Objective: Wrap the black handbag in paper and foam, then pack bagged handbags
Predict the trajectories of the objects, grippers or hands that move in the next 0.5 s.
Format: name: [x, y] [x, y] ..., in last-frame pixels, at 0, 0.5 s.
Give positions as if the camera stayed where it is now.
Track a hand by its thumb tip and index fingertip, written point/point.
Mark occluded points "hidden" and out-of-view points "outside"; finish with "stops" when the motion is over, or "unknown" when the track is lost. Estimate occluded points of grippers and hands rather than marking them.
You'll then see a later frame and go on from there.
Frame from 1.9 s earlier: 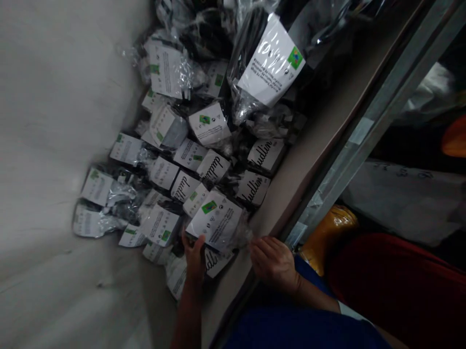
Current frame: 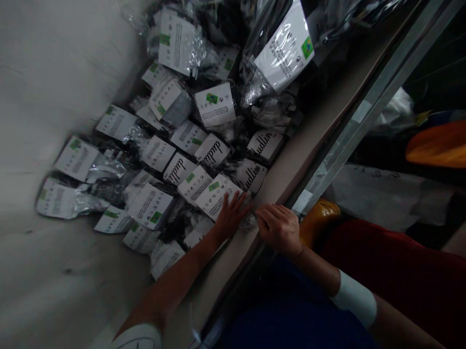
left hand: [242, 219]/[253, 205] [253, 204]/[254, 188]

